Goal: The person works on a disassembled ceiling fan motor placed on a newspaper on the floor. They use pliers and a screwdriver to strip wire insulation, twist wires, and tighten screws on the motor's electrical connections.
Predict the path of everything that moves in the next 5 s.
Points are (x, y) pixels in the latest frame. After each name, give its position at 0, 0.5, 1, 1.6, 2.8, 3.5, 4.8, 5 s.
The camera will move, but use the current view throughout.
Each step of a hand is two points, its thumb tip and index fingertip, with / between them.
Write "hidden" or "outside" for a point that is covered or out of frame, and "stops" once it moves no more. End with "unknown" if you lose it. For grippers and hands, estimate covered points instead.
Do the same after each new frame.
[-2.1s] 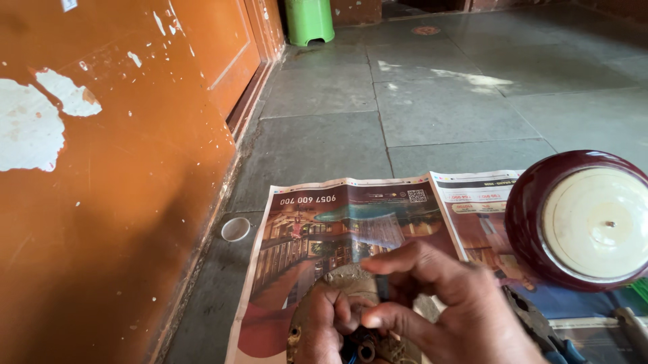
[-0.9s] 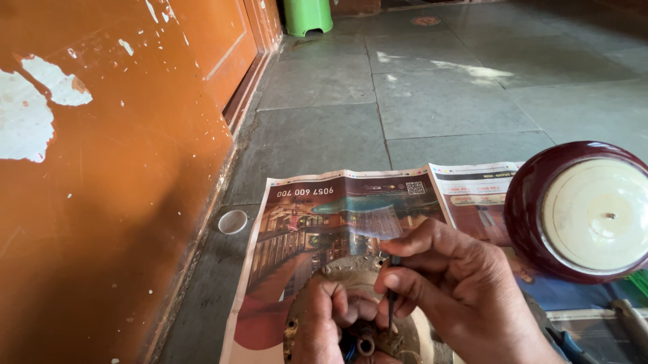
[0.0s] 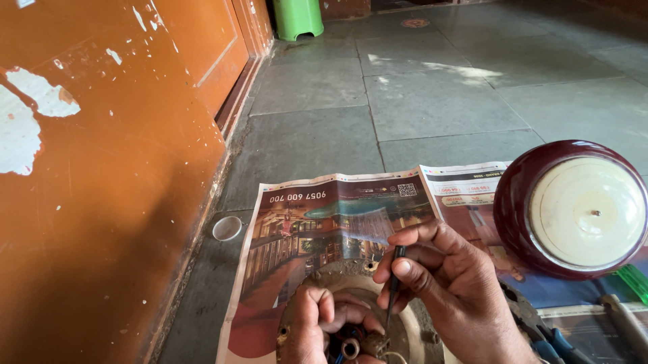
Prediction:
left hand: (309, 284)/(324, 308) (317, 289)/(330, 308) (314, 288)/(328, 310) (314, 285)/(327, 311) (326, 295)/(331, 316) (356, 311)/(336, 314) (314, 291)/(330, 313) (310, 285)/(331, 313)
right hand: (400, 263)/(394, 243) (406, 255)/(392, 250) (399, 254)/(382, 245) (399, 254)/(382, 246) (394, 257)/(373, 245) (397, 254)/(377, 245) (384, 277)/(367, 251) (391, 285)/(376, 257)

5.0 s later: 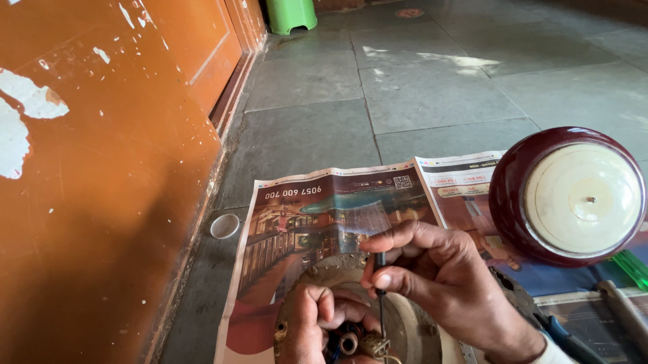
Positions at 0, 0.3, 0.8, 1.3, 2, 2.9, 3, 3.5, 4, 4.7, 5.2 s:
right hand: (381, 279)/(367, 250) (372, 283)/(362, 256) (372, 275)/(372, 245) (386, 283)/(366, 250) (374, 281)/(366, 253) (372, 277)/(367, 242) (377, 271)/(360, 238) (378, 284)/(360, 258) (367, 292)/(359, 260) (365, 287)/(365, 246) (369, 286)/(365, 256)

